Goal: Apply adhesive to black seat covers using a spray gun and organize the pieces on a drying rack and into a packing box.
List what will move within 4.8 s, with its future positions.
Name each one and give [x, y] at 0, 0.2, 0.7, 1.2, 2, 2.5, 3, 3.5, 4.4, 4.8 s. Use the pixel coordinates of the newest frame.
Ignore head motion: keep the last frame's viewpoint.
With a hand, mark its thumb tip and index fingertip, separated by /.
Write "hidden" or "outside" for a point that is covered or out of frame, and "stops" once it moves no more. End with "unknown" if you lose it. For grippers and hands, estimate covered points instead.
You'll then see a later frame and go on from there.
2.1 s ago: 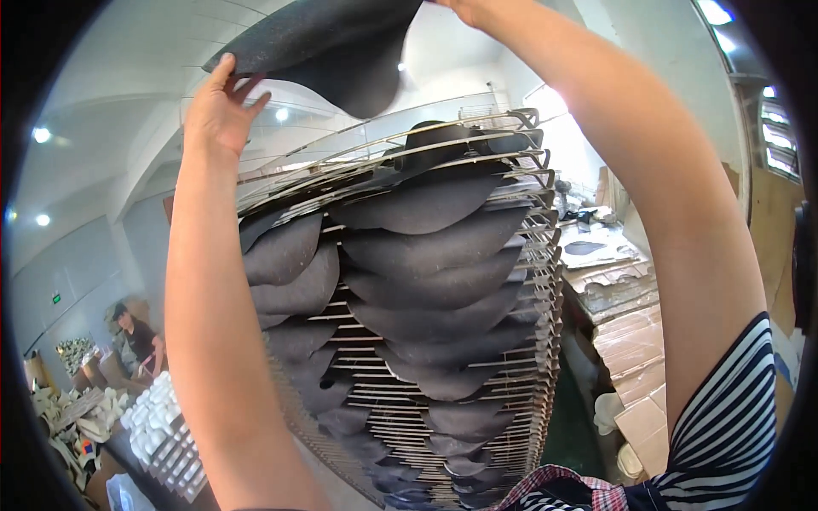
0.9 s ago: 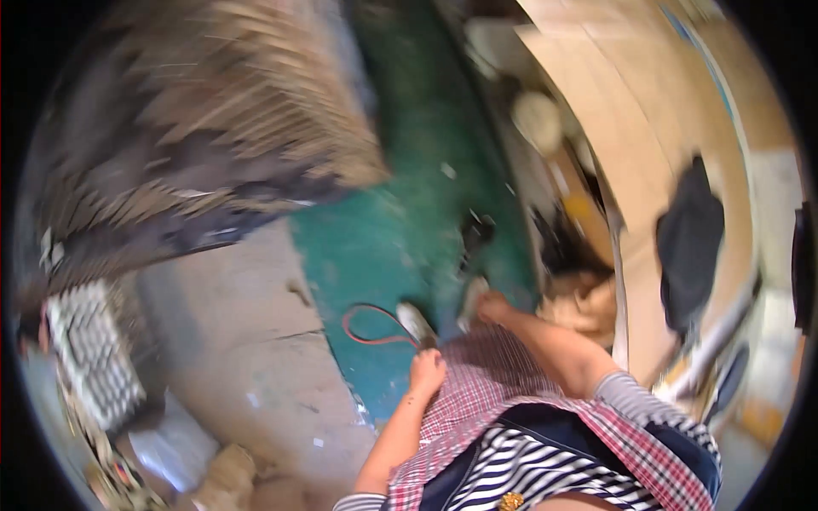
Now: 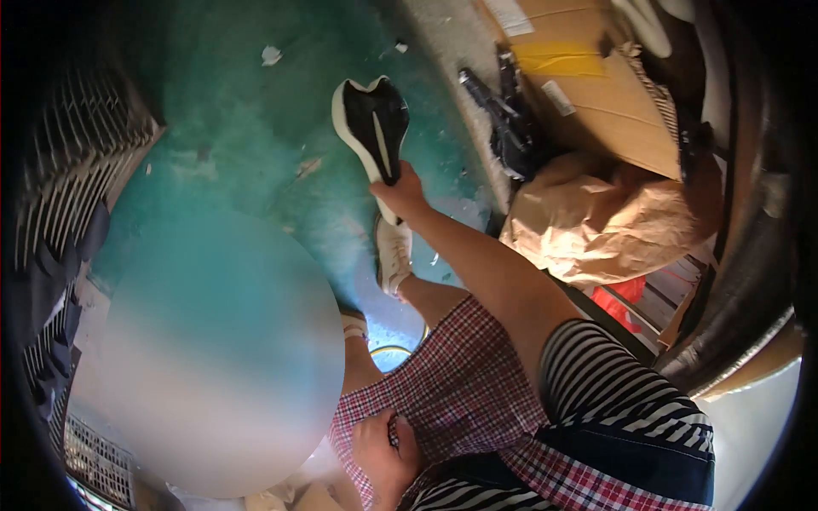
metal spray gun: hidden hidden hidden [734, 290] [734, 290] [734, 290] [734, 290] [734, 290] [750, 437] hidden
white foam saddle with black base: [372, 130] [508, 100] [483, 87] hidden hidden hidden hidden hidden hidden hidden
black seat cover: hidden hidden hidden hidden hidden hidden [770, 181] [778, 209] [777, 220] [777, 220]
left hand: [401, 421]/[392, 415] [406, 415]/[397, 406] [391, 405]/[389, 404] [344, 453]/[335, 449] unknown
right hand: [371, 185]/[390, 162] [530, 143]/[504, 143] [491, 150]/[504, 109] [751, 365]/[768, 353] [778, 186]/[776, 184] unknown

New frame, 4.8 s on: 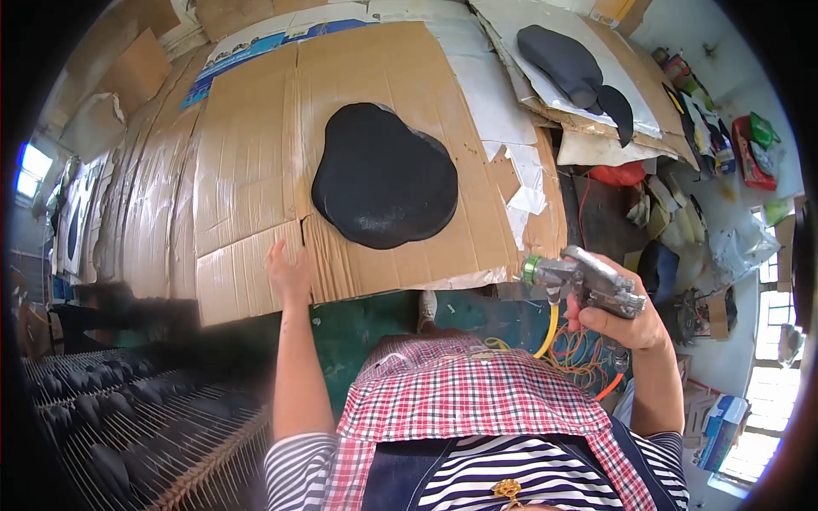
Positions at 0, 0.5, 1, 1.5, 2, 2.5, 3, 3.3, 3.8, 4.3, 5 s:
metal spray gun: [585, 281] [594, 315] [629, 295] [639, 234] [645, 238] [647, 271] [642, 293] [633, 270] [650, 277] [614, 258] [641, 264]
black seat cover: [382, 176] [382, 176] [382, 176] [382, 176] [385, 179] [388, 178] [385, 177] [386, 141] [255, 174] [219, 294] [235, 249]
left hand: [302, 252]/[281, 242] [287, 305]/[272, 296] [296, 275]/[285, 268] [331, 231]/[323, 219] [333, 223]/[327, 219] [339, 216]/[336, 219] [353, 219]/[344, 215] [352, 106]/[343, 94] [129, 213]/[133, 198] [140, 294]/[140, 279] [145, 296]/[145, 280]
right hand: [584, 320]/[570, 261] [585, 354]/[579, 293] [623, 321]/[621, 273] [633, 265]/[628, 208] [644, 265]/[637, 212] [649, 304]/[641, 250] [647, 324]/[637, 270] [641, 299]/[626, 250] [649, 308]/[646, 253] [609, 296]/[601, 236] [634, 304]/[631, 239]

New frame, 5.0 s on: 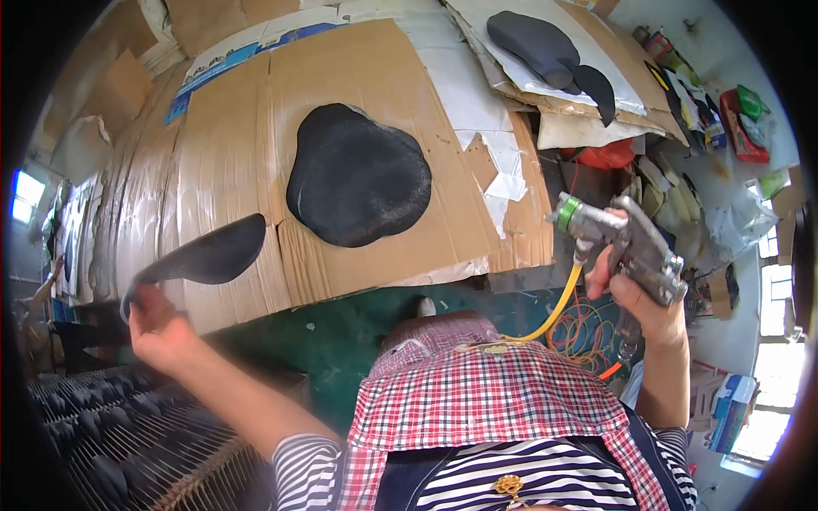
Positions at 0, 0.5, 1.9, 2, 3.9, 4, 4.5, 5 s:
metal spray gun: [624, 243] [622, 232] [465, 154] [455, 158] stops
black seat cover: [207, 257] [197, 275] [130, 348] [131, 373] hidden hidden hidden hidden
left hand: [131, 308]/[130, 293] [129, 303]/[128, 289] [122, 328]/[108, 326] [115, 340]/[101, 336] unknown
right hand: [616, 288]/[610, 215] [612, 274]/[606, 204] [442, 169]/[439, 136] [410, 175]/[404, 149] unknown

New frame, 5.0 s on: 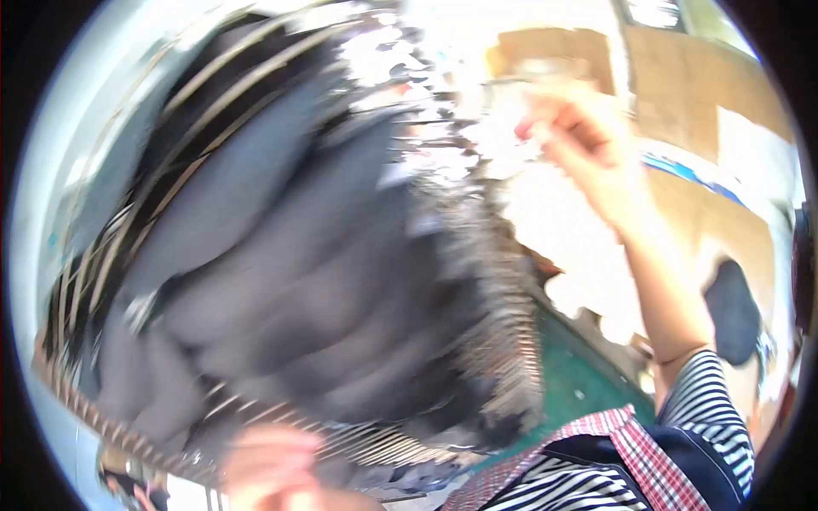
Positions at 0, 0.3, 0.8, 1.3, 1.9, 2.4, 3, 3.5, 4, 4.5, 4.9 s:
black seat cover: [731, 313] [731, 313] [727, 321] [724, 308] [714, 252] [663, 99] outside hidden hidden hidden hidden
left hand: [329, 482]/[306, 457] [609, 322]/[612, 313] [694, 329]/[689, 326] [706, 276]/[706, 277] [708, 212]/[710, 210] [665, 30]/[660, 31] unknown
right hand: [567, 152]/[554, 120] [669, 312]/[668, 306] [745, 365]/[748, 357] [740, 348]/[746, 339] [730, 302]/[724, 301] [736, 99]/[722, 80] unknown

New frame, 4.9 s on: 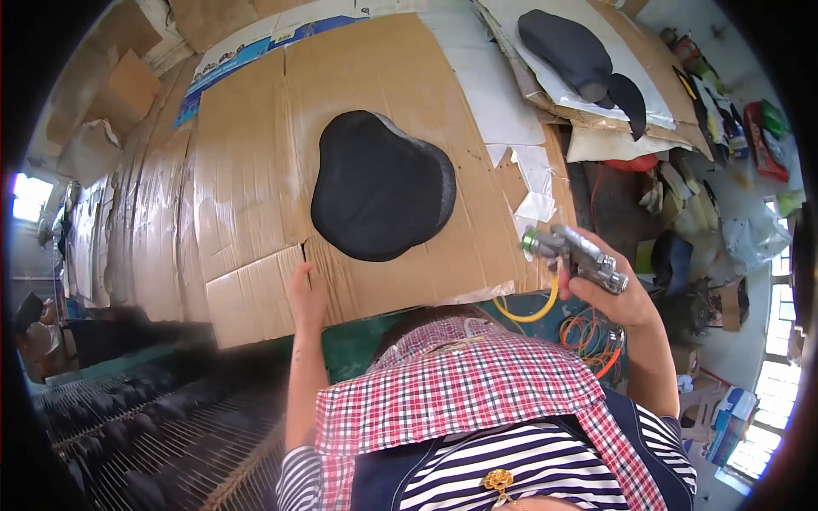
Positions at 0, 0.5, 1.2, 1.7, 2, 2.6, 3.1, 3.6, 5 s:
metal spray gun: [575, 254] [579, 380] [643, 329] [665, 276] [661, 296] [642, 307] [626, 305] [444, 285] [521, 199]
black seat cover: [378, 187] [378, 187] [378, 187] [379, 185] [376, 185] [384, 171] [304, 145] [360, 104] [156, 341]
left hand: [319, 276]/[310, 266] [288, 304]/[286, 298] [336, 249]/[333, 244] [347, 241]/[334, 235] [350, 233]/[343, 234] [375, 176]/[347, 171] [176, 129]/[177, 119] [318, 4]/outside [100, 346]/[100, 334]
right hand: [573, 285]/[563, 233] [584, 368]/[574, 306] [611, 318]/[611, 247] [622, 286]/[621, 225] [633, 316]/[632, 257] [632, 314]/[625, 255] [611, 309]/[601, 247] [436, 314]/[411, 277] [533, 272]/[518, 230]

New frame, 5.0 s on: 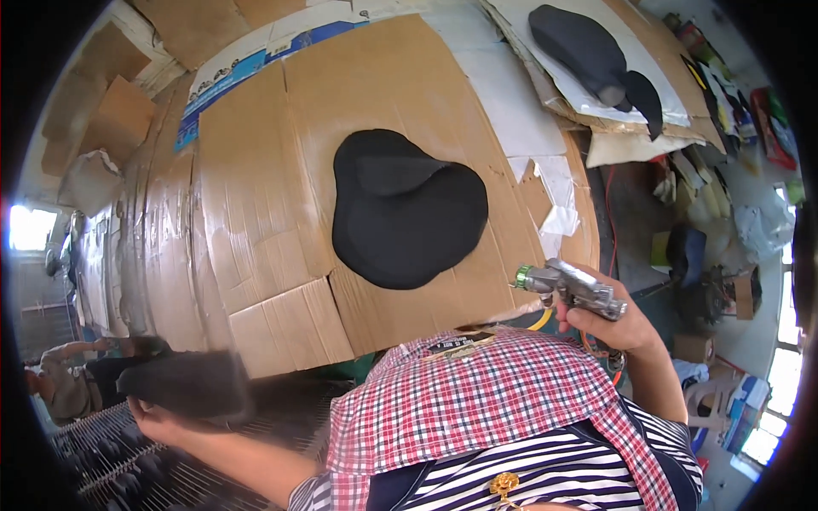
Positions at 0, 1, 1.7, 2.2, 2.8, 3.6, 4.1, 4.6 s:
metal spray gun: [571, 286] [592, 357] [628, 355] [622, 361] [642, 340] [495, 291] [425, 211] [406, 193]
black seat cover: [189, 385] [179, 365] [163, 378] [170, 377] hidden hidden hidden hidden
black seat cover: [406, 211] [406, 211] [406, 211] [406, 211] [406, 211] [410, 211] [461, 153] outside
left hand: [132, 395]/[130, 383] [118, 402]/[111, 391] [119, 410]/[111, 401] [139, 416]/[131, 408] [126, 404]/[122, 398] [353, 235]/[353, 235] [414, 121]/[420, 119] outside
right hand: [568, 319]/[553, 273] [576, 394]/[584, 330] [614, 390]/[620, 328] [610, 399]/[617, 339] [634, 377]/[635, 317] [497, 311]/[481, 277] [397, 190]/[387, 196] [394, 179]/[383, 197]

